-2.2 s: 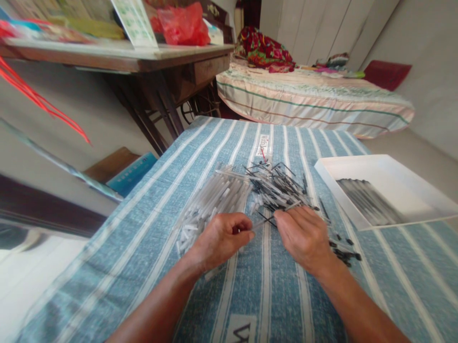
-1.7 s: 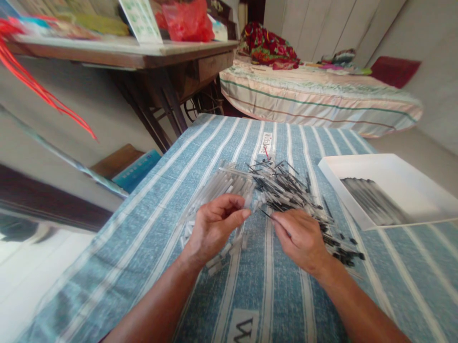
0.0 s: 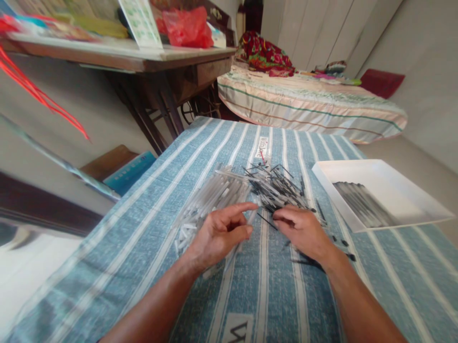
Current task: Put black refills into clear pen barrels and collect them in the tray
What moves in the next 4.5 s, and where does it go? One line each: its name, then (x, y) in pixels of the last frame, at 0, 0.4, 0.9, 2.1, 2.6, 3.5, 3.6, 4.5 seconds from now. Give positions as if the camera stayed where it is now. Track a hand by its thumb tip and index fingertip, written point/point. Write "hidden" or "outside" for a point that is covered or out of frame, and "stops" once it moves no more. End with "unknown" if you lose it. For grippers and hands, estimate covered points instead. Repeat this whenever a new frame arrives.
clear pen barrel: (238, 233) (245, 251) (247, 255) (251, 253) (250, 253) (253, 252) stops
small black pen end plug: hidden (277, 226) (274, 229) hidden (273, 236) hidden hidden hidden
left hand: (254, 230)/(259, 207) (262, 245)/(272, 224) (268, 250)/(266, 245) (266, 251)/(267, 251) stops
right hand: (276, 221)/(273, 224) (280, 228)/(277, 225) (277, 232)/(272, 229) (273, 237)/(275, 244) (272, 233)/(274, 243) (270, 229)/(280, 252) (270, 230)/(276, 248) (268, 236)/(275, 247)

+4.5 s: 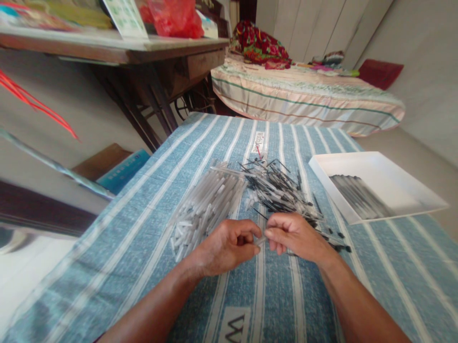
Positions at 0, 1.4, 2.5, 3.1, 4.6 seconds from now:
clear pen barrel: (249, 246) (220, 202) (212, 200) (215, 202) (232, 213)
small black pen end plug: hidden (212, 175) (187, 180) (184, 188) (201, 201)
translucent pen cap: hidden hidden (248, 227) (262, 225) (260, 222)
left hand: (261, 250)/(262, 246) (230, 204)/(224, 210) (222, 200)/(214, 198) (223, 200)/(216, 197) (239, 209)/(236, 210)
right hand: (263, 231)/(270, 242) (242, 243)/(236, 245) (250, 235)/(246, 225) (262, 228)/(264, 226) (258, 224)/(259, 221)

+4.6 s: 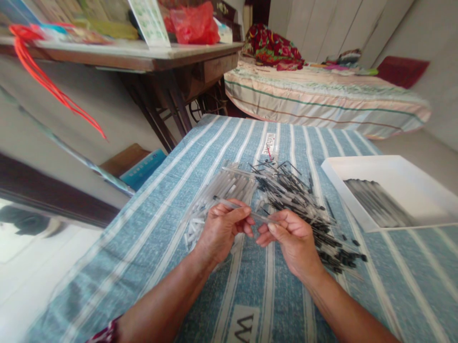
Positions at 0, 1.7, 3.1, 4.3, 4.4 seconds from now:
clear pen barrel: (245, 212) (407, 207) hidden hidden hidden
left hand: (252, 208)/(249, 209) (239, 216)/(235, 226) (237, 216)/(233, 220) (250, 220)/(251, 220) (251, 221)/(253, 222)
right hand: (270, 224)/(271, 221) (407, 204)/(407, 205) (276, 221)/(275, 222) (293, 215)/(286, 216) (292, 216)/(285, 217)

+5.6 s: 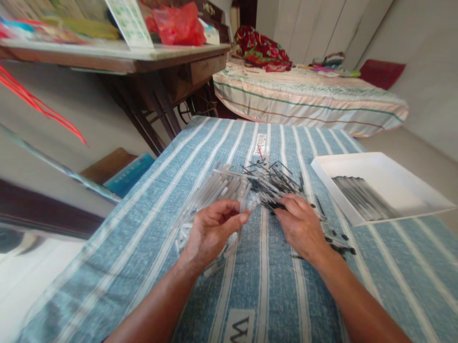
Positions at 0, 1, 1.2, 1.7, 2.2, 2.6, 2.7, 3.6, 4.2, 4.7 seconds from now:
clear pen barrel: (236, 224) (241, 232) (247, 240) (254, 245) stops
small black pen end plug: hidden (277, 217) (278, 219) (275, 224) (271, 226) (272, 233) (273, 234) (275, 239) (274, 240) hidden
left hand: (249, 217)/(247, 213) (256, 227)/(253, 227) (262, 239)/(258, 240) (268, 247)/(263, 249) (266, 247)/(262, 249) (265, 253)/(261, 253) (265, 255)/(259, 256) (264, 258)/(259, 257) (264, 257)/(259, 256) (258, 252)/(256, 256)
right hand: (280, 214)/(274, 213) (281, 220)/(278, 215) (282, 221)/(279, 216) (277, 226)/(275, 222) (273, 229)/(272, 226) (272, 238)/(270, 233) (271, 239)/(272, 243) (272, 233)/(280, 253) (271, 234)/(279, 252) (267, 236)/(281, 253)

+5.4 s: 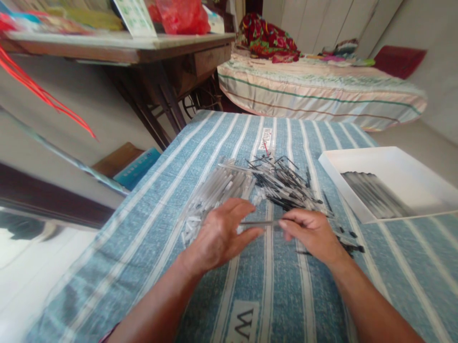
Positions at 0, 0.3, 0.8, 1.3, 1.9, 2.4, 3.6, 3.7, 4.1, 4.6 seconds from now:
clear pen barrel: (262, 225) (272, 212) (275, 212) (275, 213) (273, 212) (267, 216) (265, 215) (270, 211) (289, 209) (407, 172)
translucent pen cap: hidden (239, 226) (243, 215) (244, 206) (244, 207) (243, 209) (249, 209) (248, 205) (268, 215) (381, 192)
left hand: (259, 226)/(255, 217) (241, 228)/(237, 233) (242, 219)/(241, 224) (245, 211)/(246, 201) (241, 201)/(237, 204) (244, 202)/(244, 210) (254, 205)/(252, 217) (252, 202)/(251, 208) (267, 215)/(265, 219) (253, 214)/(247, 217)
right hand: (280, 223)/(282, 233) (291, 211)/(291, 219) (297, 211)/(297, 217) (304, 213)/(302, 217) (296, 215)/(295, 218) (286, 224)/(288, 230) (273, 225)/(275, 231) (279, 221)/(281, 221) (287, 212)/(284, 209) (392, 165)/(395, 177)

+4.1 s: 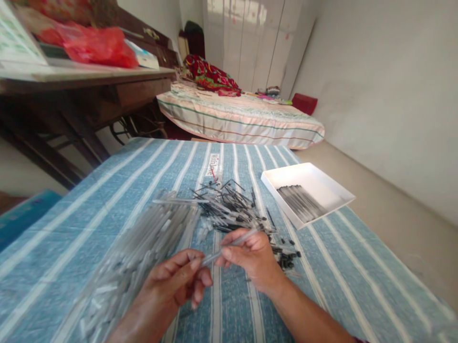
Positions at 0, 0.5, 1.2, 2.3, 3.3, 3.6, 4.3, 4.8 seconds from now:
clear pen barrel: (229, 247) (314, 189) (311, 203) hidden hidden hidden hidden hidden
translucent pen cap: (205, 261) (303, 207) hidden hidden hidden hidden hidden hidden
left hand: (206, 260)/(206, 265) (191, 264)/(185, 270) (175, 274)/(164, 293) (159, 310)/(161, 310) (185, 280)/(185, 290) (188, 280)/(189, 290) (197, 288)/(202, 289) (187, 291)/(192, 293)
right hand: (223, 253)/(224, 248) (304, 185)/(309, 193) (302, 198)/(313, 205) (247, 269)/(250, 273) (256, 252)/(254, 256) (245, 251)/(243, 256) (208, 261)/(208, 269) (213, 253)/(215, 256)

